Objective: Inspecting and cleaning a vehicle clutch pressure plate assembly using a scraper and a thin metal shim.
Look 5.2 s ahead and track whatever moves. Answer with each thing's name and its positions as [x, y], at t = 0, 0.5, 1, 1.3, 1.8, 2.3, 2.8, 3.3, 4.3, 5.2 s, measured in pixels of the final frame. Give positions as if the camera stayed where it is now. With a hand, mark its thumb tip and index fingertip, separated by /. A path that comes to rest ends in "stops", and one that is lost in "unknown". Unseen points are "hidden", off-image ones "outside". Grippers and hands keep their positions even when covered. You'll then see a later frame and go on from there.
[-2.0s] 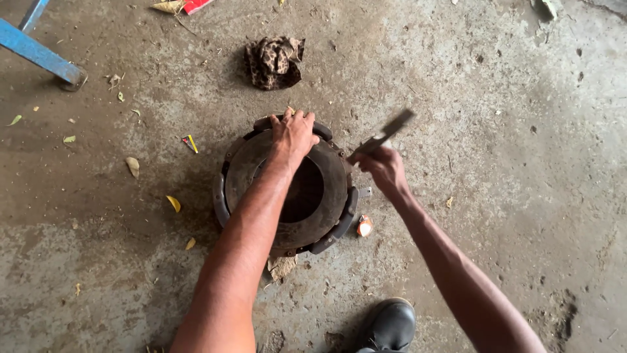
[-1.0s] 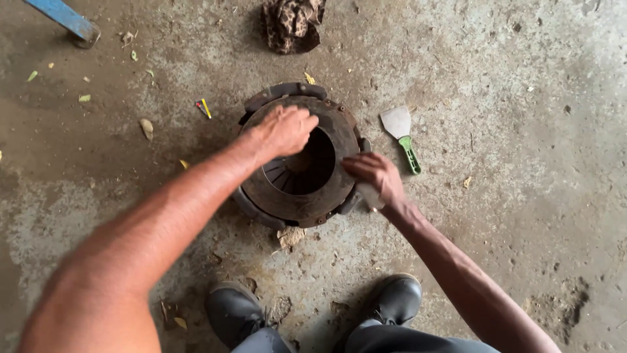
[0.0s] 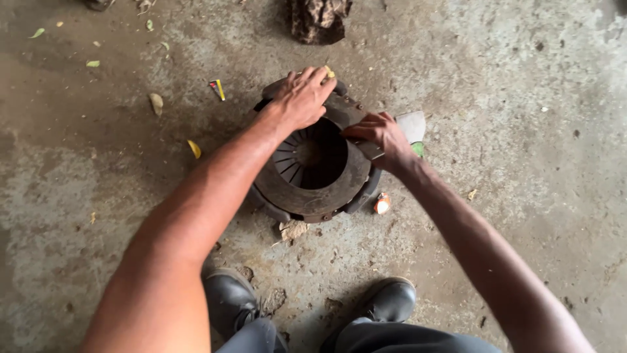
round clutch pressure plate: [312, 150] [312, 149] [310, 150] [309, 149] [309, 150] [309, 154] [314, 147] [301, 149] [302, 141] [299, 147]
flat metal scraper blade: [366, 147] [359, 118] [370, 127] [370, 148] [381, 156] [338, 194] [397, 149] [390, 195] [414, 158] [407, 146]
left hand: [321, 102]/[328, 82] [315, 117]/[329, 72] [312, 113]/[328, 72] [313, 113]/[325, 72] [309, 118]/[323, 76] [303, 118]/[312, 75] [291, 122]/[271, 77] [314, 118]/[303, 111] [336, 177]/[350, 136] [328, 173]/[346, 137]
right hand: [351, 146]/[341, 135] [346, 137]/[348, 133] [352, 143]/[351, 141] [355, 158]/[352, 158] [356, 168]/[352, 169] [323, 195]/[320, 195] [373, 158]/[369, 162] [378, 179]/[376, 170] [389, 156]/[386, 154] [386, 147]/[380, 151]

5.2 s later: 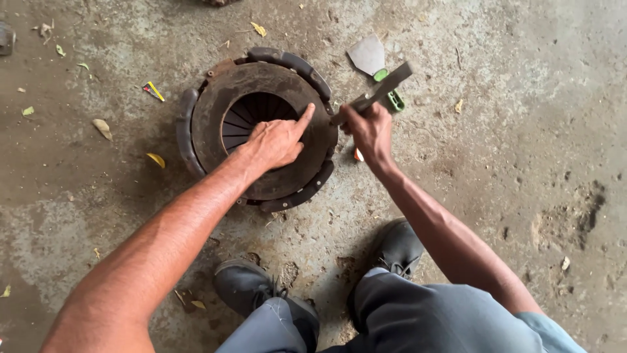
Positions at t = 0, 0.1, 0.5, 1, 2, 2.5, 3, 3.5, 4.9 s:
round clutch pressure plate: [259, 129] [258, 129] [258, 134] [262, 135] [263, 134] [263, 138] [263, 132] [267, 124] [281, 126]
flat metal scraper blade: [372, 95] [369, 98] [348, 116] [348, 114] [348, 112] [313, 166] [346, 137] [372, 122] [342, 161]
left hand: [298, 147]/[306, 103] [298, 146]/[308, 103] [299, 148]/[308, 107] [292, 139]/[313, 107] [277, 135]/[293, 126] [273, 143]/[287, 143] [288, 175]/[282, 166] [311, 153]/[302, 149] [301, 135]/[315, 131]
right hand: [349, 104]/[346, 109] [342, 109]/[340, 117] [332, 116]/[337, 120] [327, 115]/[338, 127] [319, 131]/[320, 142] [297, 172]/[300, 180] [317, 153]/[319, 159] [339, 135]/[339, 136] [335, 147]/[323, 142]

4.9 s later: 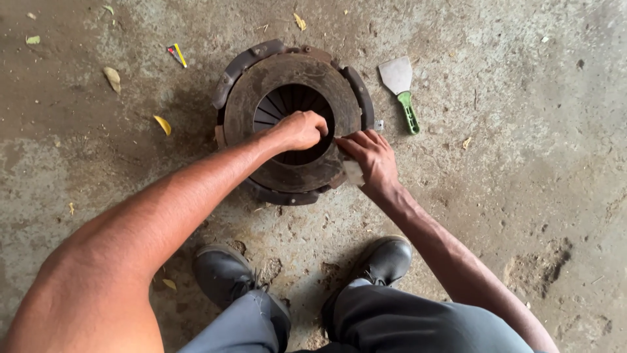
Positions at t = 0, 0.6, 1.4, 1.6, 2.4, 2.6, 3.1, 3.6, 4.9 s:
round clutch pressure plate: [293, 122] [296, 123] [298, 125] [296, 128] [297, 128] [295, 129] [293, 130] [292, 135] [289, 130]
flat metal scraper blade: [349, 167] [353, 150] [357, 131] [355, 132] [365, 144] [363, 180] [370, 155] [368, 135] [360, 124]
left hand: [312, 135]/[325, 134] [310, 135]/[325, 133] [307, 133]/[322, 132] [306, 135]/[321, 132] [310, 133]/[321, 131] [314, 131]/[324, 128] [320, 131]/[324, 133] [321, 108]/[321, 116] [314, 134]/[313, 135]
right hand: [345, 153]/[334, 146] [342, 148]/[336, 140] [335, 147]/[339, 151] [338, 147]/[342, 151] [351, 142]/[348, 129] [357, 158]/[351, 146] [363, 146]/[355, 132] [360, 133]/[349, 117] [355, 124]/[346, 127]

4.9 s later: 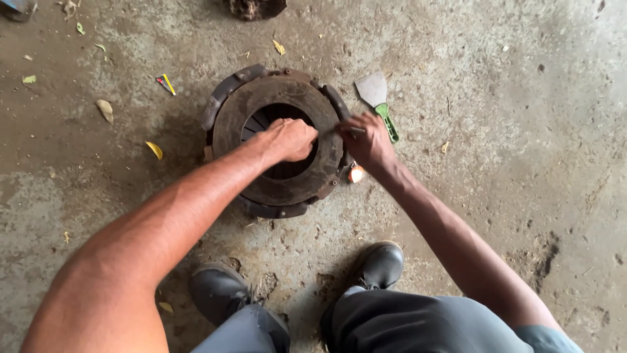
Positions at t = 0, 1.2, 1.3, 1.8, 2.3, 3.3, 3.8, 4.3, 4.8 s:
round clutch pressure plate: [278, 140] [278, 140] [276, 138] [278, 140] [281, 134] [287, 129] [290, 126] [287, 126] [295, 127]
flat metal scraper blade: [345, 129] [359, 171] [351, 176] [359, 159] [375, 151] [364, 150] [360, 129] [358, 118] [368, 114]
left hand: [303, 143]/[302, 144] [296, 171]/[299, 170] [298, 173]/[299, 170] [305, 174]/[300, 172] [319, 156]/[307, 166] [319, 109]/[314, 111] [319, 107]/[327, 101] [311, 94]/[320, 84] [312, 93]/[310, 41]
right hand: [341, 130]/[332, 133] [334, 181]/[334, 179] [331, 187]/[330, 185] [342, 166]/[339, 170] [347, 160]/[344, 156] [359, 132]/[348, 120] [351, 124]/[344, 101] [355, 121]/[342, 95] [356, 103]/[344, 94]

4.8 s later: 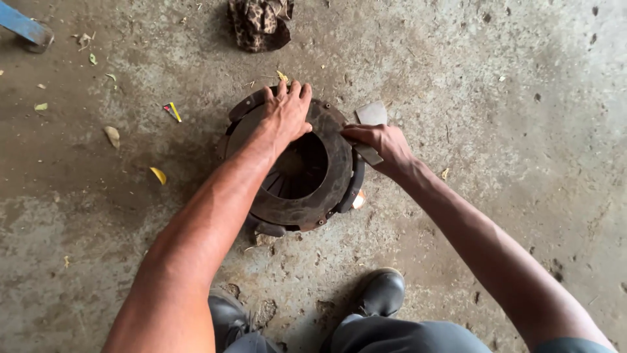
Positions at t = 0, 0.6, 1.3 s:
flat metal scraper blade: [363, 149] [356, 124] [352, 117]
right hand: [351, 139]/[339, 130] [342, 122]/[336, 118] [340, 120]/[334, 119]

